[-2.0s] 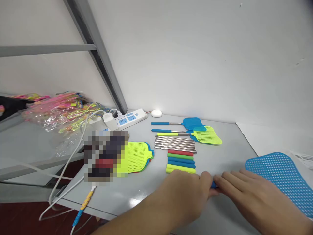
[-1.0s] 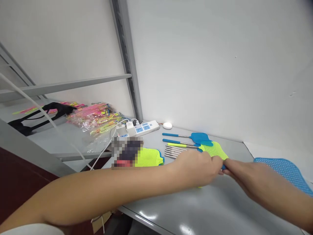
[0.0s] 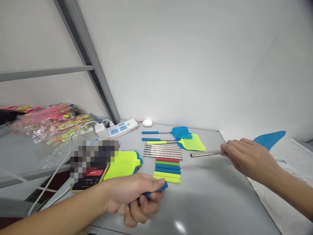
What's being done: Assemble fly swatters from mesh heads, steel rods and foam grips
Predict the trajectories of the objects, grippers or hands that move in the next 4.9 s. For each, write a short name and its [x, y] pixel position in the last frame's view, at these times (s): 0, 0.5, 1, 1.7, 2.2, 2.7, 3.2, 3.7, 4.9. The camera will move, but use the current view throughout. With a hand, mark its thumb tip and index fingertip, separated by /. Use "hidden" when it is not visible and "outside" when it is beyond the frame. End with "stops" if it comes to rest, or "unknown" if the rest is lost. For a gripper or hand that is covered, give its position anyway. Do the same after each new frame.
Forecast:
blue mesh swatter head: [268, 140] [237, 131] [232, 136] [229, 137] [227, 137] [225, 137] stops
blue foam grip: [153, 192] [183, 198] [169, 187] [168, 180] stops
steel rod: [215, 153] [200, 146] [202, 147] [198, 152] [196, 156] [196, 159] stops
left hand: [174, 180]/[159, 200] [188, 201]/[188, 202] [163, 190]/[166, 188] [162, 185]/[161, 182] [172, 208]/[165, 212] [170, 205]/[165, 212] [171, 207]/[167, 215] [169, 208]/[167, 216] [167, 174]/[160, 188]
right hand: [222, 153]/[221, 157] [214, 141]/[204, 137] [213, 144]/[207, 142] [208, 146]/[203, 146] [205, 149]/[201, 149] [203, 151]/[200, 151] stops

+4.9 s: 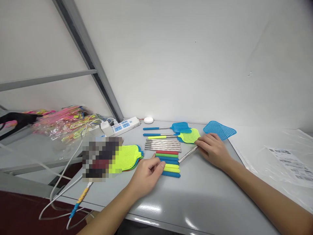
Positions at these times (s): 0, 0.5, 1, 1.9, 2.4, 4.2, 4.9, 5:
blue mesh swatter head: [220, 130] [219, 131] [217, 131] [218, 133] [189, 150] hidden [120, 171] [107, 174]
steel rod: [191, 151] [192, 152] [191, 154] [188, 155] [150, 197] [141, 196] [123, 207] [121, 208]
left hand: [164, 164]/[158, 176] [155, 157]/[157, 171] [154, 183]/[152, 166] [154, 184]/[151, 162] [152, 207]/[158, 194] [139, 199]/[131, 217] [123, 200]/[123, 185] [110, 183]/[121, 181]
right hand: [200, 145]/[195, 145] [199, 145]/[196, 145] [198, 146]/[194, 146] [199, 148]/[190, 146] [160, 195]/[155, 188] unknown

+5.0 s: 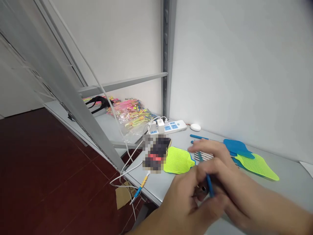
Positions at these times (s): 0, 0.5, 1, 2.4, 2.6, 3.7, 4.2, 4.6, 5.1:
blue mesh swatter head: [208, 181] [187, 161] [175, 161] [178, 157] stops
steel rod: [199, 215] [184, 216] [167, 210] [232, 146] [224, 148] hidden hidden hidden hidden
neon yellow mesh swatter head: [259, 166] [259, 166] [259, 166] [259, 166] [259, 166] [259, 166] [259, 166] [259, 166] [267, 160]
left hand: [223, 195]/[215, 192] [178, 164]/[181, 167] [155, 170]/[160, 174] [214, 140]/[223, 137] [228, 162]/[233, 158] [242, 181]/[223, 155] [240, 180]/[224, 154] [242, 180]/[228, 156] [242, 185]/[245, 181]
right hand: [210, 184]/[199, 174] [187, 175]/[184, 141] [179, 177]/[168, 152] [249, 157]/[238, 156] [237, 155]/[228, 154] [228, 168]/[221, 155] [236, 164]/[232, 158] [240, 158]/[233, 155] [228, 148]/[228, 151]

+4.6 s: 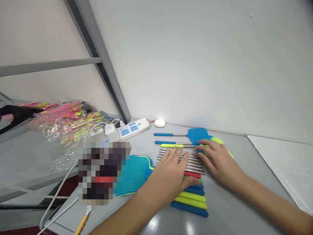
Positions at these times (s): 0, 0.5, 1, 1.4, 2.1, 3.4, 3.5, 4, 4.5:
neon yellow mesh swatter head: [219, 143] [225, 146] [298, 163] outside outside outside [308, 190] [305, 195] [295, 195]
neon yellow foam grip: [172, 146] [172, 147] [204, 158] [215, 233] outside outside outside [198, 220] [196, 223]
steel rod: [189, 146] [189, 146] [231, 157] [246, 229] hidden [248, 207] [244, 202] [233, 194] [228, 197]
left hand: [201, 184]/[189, 154] [201, 193]/[204, 184] [221, 228]/[208, 196] outside/[219, 234] outside outside outside [192, 221]/[195, 216] [192, 223]/[194, 210]
right hand: [200, 154]/[196, 150] [190, 144]/[191, 147] [233, 163]/[235, 162] outside outside [277, 208]/[277, 212] [272, 206]/[270, 206] [261, 202]/[256, 198] [257, 205]/[247, 201]

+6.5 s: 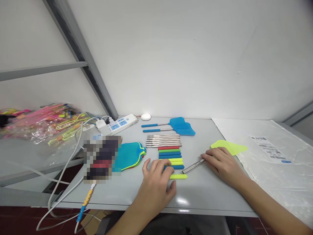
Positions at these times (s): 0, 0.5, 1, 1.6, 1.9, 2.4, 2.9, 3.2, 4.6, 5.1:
neon yellow mesh swatter head: [229, 147] [235, 145] [235, 183] [220, 196] [208, 201] [214, 215] [255, 187] [215, 191] hidden [238, 168]
steel rod: [196, 165] [194, 172] [186, 208] [169, 210] [168, 211] [166, 212] [164, 213] outside [166, 124] [165, 131]
left hand: [172, 179]/[174, 175] [184, 189]/[183, 177] [165, 221]/[168, 228] [158, 221]/[159, 233] [173, 227]/[173, 217] outside [161, 227]/[159, 225] outside [164, 118]/[160, 120] [157, 131]/[158, 131]
right hand: [208, 158]/[202, 157] [213, 164]/[202, 161] [221, 202]/[220, 175] [226, 208]/[230, 222] [218, 211]/[212, 224] [225, 229]/[214, 226] [256, 190]/[256, 185] [225, 193]/[214, 182] unknown

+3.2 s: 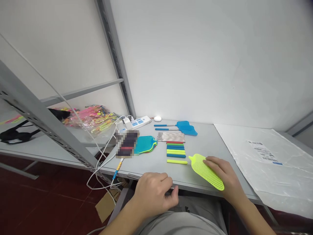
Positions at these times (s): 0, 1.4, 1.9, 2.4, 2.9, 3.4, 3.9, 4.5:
neon yellow mesh swatter head: [207, 171] hidden [228, 159] [215, 156] [200, 153] [150, 145] [143, 146] [144, 145]
steel rod: [171, 189] [173, 124] [172, 129] [173, 129] hidden hidden hidden hidden
left hand: [173, 186]/[166, 193] [172, 118]/[169, 120] [166, 129]/[167, 129] [168, 127]/[172, 129] [192, 156]/[194, 161] [135, 155]/[135, 157] [138, 156]/[139, 159] [159, 159]/[158, 152]

